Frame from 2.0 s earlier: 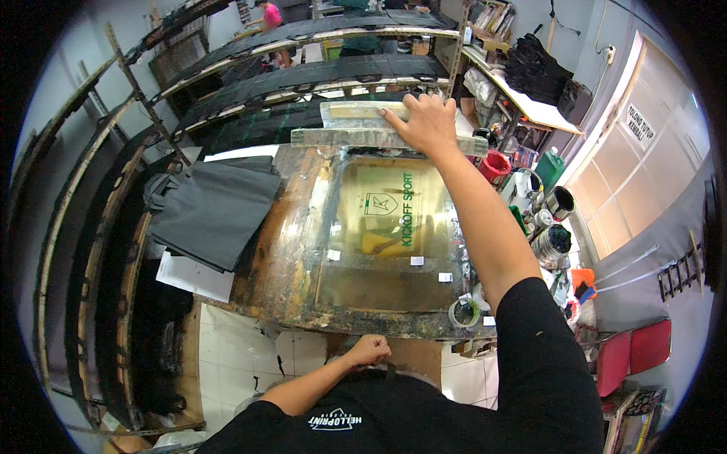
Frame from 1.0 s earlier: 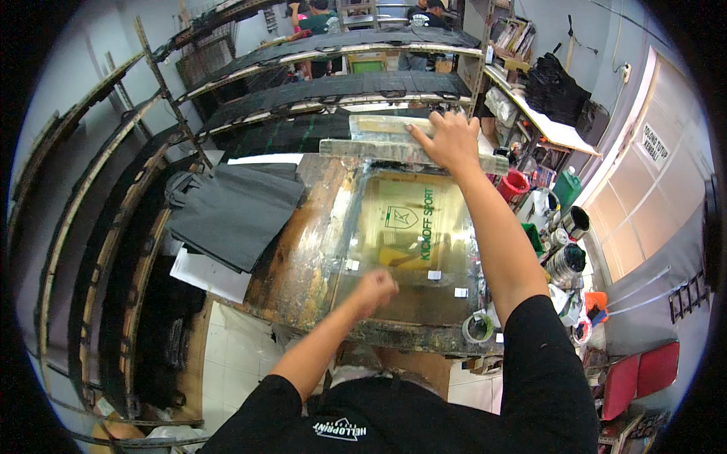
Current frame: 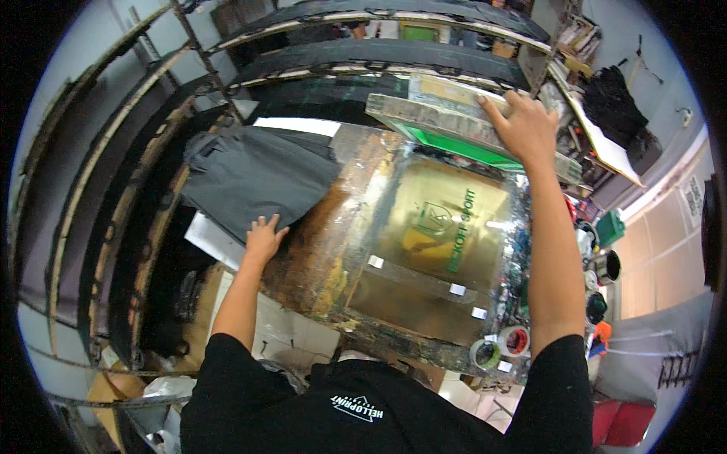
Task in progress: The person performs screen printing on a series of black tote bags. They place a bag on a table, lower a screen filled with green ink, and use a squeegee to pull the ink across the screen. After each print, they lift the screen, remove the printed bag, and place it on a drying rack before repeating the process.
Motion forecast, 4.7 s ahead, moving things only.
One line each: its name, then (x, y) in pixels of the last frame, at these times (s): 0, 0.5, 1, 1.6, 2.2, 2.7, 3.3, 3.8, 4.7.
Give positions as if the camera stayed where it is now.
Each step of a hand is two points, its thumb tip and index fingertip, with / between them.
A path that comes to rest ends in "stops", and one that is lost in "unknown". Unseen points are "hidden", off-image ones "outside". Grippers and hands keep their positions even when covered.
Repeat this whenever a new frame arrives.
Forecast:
wooden screen printing frame with green ink: (466, 134) (450, 125) (468, 132) (460, 133) (452, 167) (436, 212) (435, 220) (435, 226) (440, 213)
wooden squeegee: (466, 99) (450, 91) (466, 94) (464, 94) (455, 134) (436, 239) (441, 195) (452, 155) (448, 161)
black tote bag: (264, 182) (315, 202) (422, 214) (432, 226) (353, 192) stops
left hand: (284, 229)/(271, 216) (368, 239)/(360, 226) (443, 264)/(448, 248) (448, 283)/(457, 270) (369, 187)/(390, 179) (346, 246)/(367, 260) (345, 251)/(362, 265) (350, 259)/(360, 298) (443, 162)/(426, 152)
right hand: (479, 101)/(508, 106) (470, 93)/(496, 96) (477, 93)/(502, 97) (480, 100)/(507, 107) (468, 144)/(495, 140) (455, 264)/(465, 235) (459, 213)/(462, 191) (468, 173)/(471, 151) (468, 168)/(464, 160)

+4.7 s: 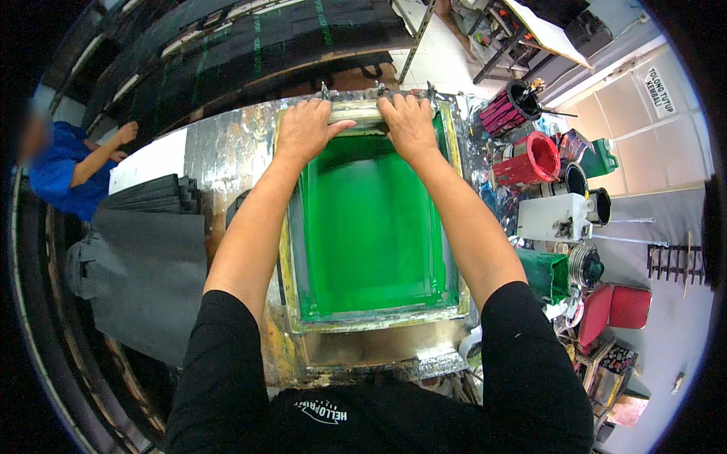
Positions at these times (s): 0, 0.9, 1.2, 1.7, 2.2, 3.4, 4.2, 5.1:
wooden screen printing frame with green ink: (373, 221) (373, 221) (373, 221) (371, 211) (373, 202) (370, 150) (395, 126) (369, 149)
wooden squeegee: (358, 116) (371, 284) (373, 286) (381, 296) (386, 212) (365, 125) (394, 109) (361, 139)
black tote bag: (236, 208) (236, 208) (236, 208) (236, 208) (236, 208) (196, 214) (102, 188) hidden
black tote bag: (148, 278) (148, 278) (148, 278) (148, 278) (148, 278) (148, 278) (148, 278) (127, 266)
left hand: (351, 122)/(321, 115) (369, 295)/(338, 284) (343, 315)/(301, 282) (317, 312)/(289, 288) (271, 266)/(218, 237) (112, 263)/(116, 264) (217, 337)/(195, 333) (168, 298)/(171, 300)
right hand: (392, 116)/(383, 105) (406, 282)/(399, 273) (401, 291)/(397, 277) (402, 306)/(401, 289) (406, 248)/(463, 199) (411, 150)/(490, 113) (438, 136)/(497, 108) (407, 158)/(471, 120)

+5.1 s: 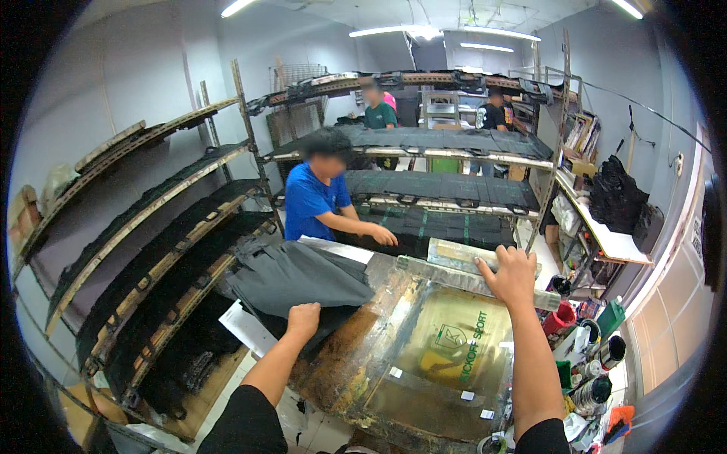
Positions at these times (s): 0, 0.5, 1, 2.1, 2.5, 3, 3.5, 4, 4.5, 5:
wooden screen printing frame with green ink: (471, 281) (474, 281) (473, 283) (478, 283) (477, 275) (471, 292) (457, 334) (455, 345) (455, 350) (458, 338)
wooden squeegee: (471, 258) (474, 255) (471, 257) (474, 254) (473, 249) (469, 266) (452, 351) (455, 333) (469, 290) (467, 286)
black tote bag: (304, 278) (378, 322) (401, 331) (454, 346) (456, 344) (383, 318) stops
left hand: (317, 310)/(315, 313) (434, 357)/(431, 357) (416, 398)/(411, 368) (457, 416)/(459, 380) (464, 413)/(465, 380) (445, 362)/(438, 335) (371, 356)/(389, 373) (371, 361)/(383, 382) (370, 365)/(382, 389) (445, 296)/(436, 283)
right hand: (481, 262)/(501, 261) (481, 259)/(502, 258) (479, 261)/(501, 259) (479, 255)/(505, 250) (485, 256)/(511, 250) (474, 272)/(496, 269) (466, 370)/(475, 345) (466, 349)/(472, 328) (482, 299)/(486, 280) (482, 298)/(484, 280)

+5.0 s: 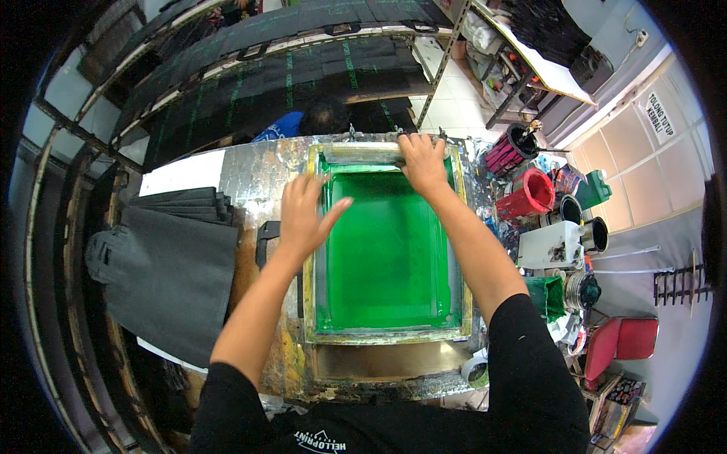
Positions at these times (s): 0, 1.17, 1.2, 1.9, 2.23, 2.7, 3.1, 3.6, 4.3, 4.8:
wooden screen printing frame with green ink: (384, 244) (384, 244) (384, 244) (390, 236) (388, 236) (400, 209) (404, 206) (401, 205) (387, 137) (335, 156)
wooden squeegee: (375, 153) (383, 314) (386, 315) (394, 312) (393, 316) (396, 209) (397, 193) (407, 204) (389, 130) (334, 151)
black tote bag: (266, 241) (266, 241) (266, 241) (266, 241) (266, 241) (266, 241) (388, 248) (260, 226) (211, 266) (211, 266)
left hand: (347, 202)/(325, 182) (372, 321)/(350, 316) (373, 324)/(350, 318) (330, 334)/(308, 307) (325, 333)/(302, 308) (283, 252)/(251, 219) (325, 288)/(303, 287) (170, 247)/(153, 240) (564, 162)/(562, 139) (519, 204)/(486, 165)
right hand: (404, 166)/(401, 140) (415, 313)/(411, 309) (416, 316)/(412, 312) (414, 322)/(408, 306) (415, 326)/(409, 309) (412, 228)/(457, 188) (412, 222)/(461, 181) (414, 228)/(464, 188) (438, 155)/(477, 115) (421, 171)/(442, 126)

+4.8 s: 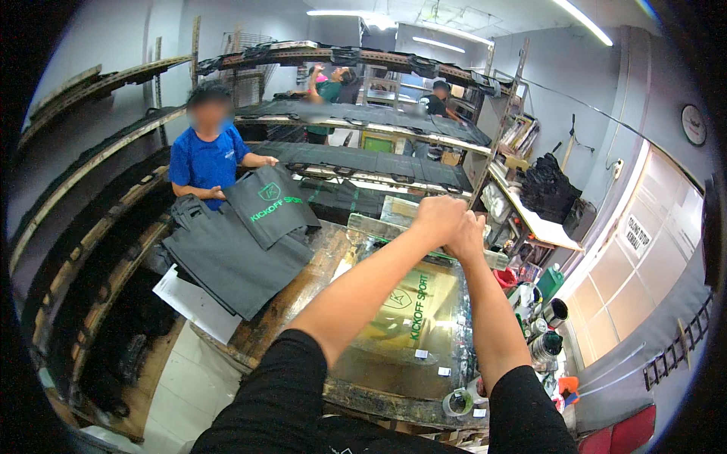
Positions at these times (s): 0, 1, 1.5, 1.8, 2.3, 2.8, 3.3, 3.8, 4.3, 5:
wooden screen printing frame with green ink: (392, 233) (422, 232) (430, 230) (427, 235) (426, 230) (421, 228) (427, 232) (416, 254) (408, 291) (403, 298)
wooden squeegee: (403, 211) (426, 204) (431, 196) (429, 200) (430, 194) (425, 194) (426, 199) (421, 223) (401, 313) (393, 323)
black tote bag: (236, 263) (244, 250) (314, 274) (384, 297) (406, 300) (400, 308) (400, 306) (333, 268) stops
left hand: (468, 217)/(458, 208) (267, 285)/(267, 286) (363, 306)/(357, 304) (419, 340)/(411, 322) (408, 368)/(408, 332) (403, 377)/(405, 343) (405, 376)/(406, 345) (368, 279)/(373, 275) (326, 311)/(345, 326) (322, 317)/(329, 334)
right hand: (436, 226)/(447, 212) (433, 209)/(453, 207) (435, 198)/(454, 200) (434, 202)/(455, 203) (432, 196)/(454, 193) (433, 190)/(455, 200) (436, 203)/(456, 203) (428, 228)/(446, 224) (421, 330)/(425, 307) (413, 334)/(413, 315)

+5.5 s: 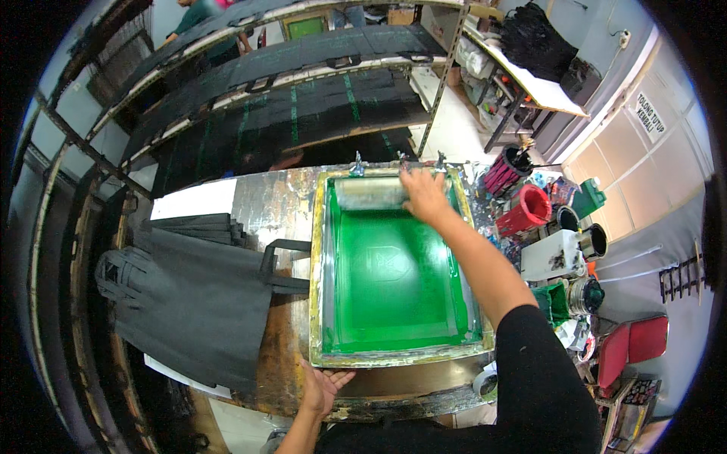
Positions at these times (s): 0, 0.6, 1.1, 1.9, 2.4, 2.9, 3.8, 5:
wooden squeegee: (384, 192) (381, 176) (371, 190) (389, 301) (381, 194) (376, 190) (393, 277) (397, 345)
left hand: (297, 358)/(323, 348) (299, 354)/(329, 351) (297, 358)/(326, 350) (298, 337)/(326, 340) (335, 340)/(338, 358) (366, 198)/(349, 178) (373, 286)/(348, 280) (336, 362)/(314, 335)
right hand: (407, 206)/(402, 176) (404, 184)/(399, 160) (396, 191)/(387, 174) (421, 304)/(414, 288) (410, 201)/(402, 190) (405, 188)/(396, 177) (435, 273)/(433, 264) (431, 350)/(418, 335)

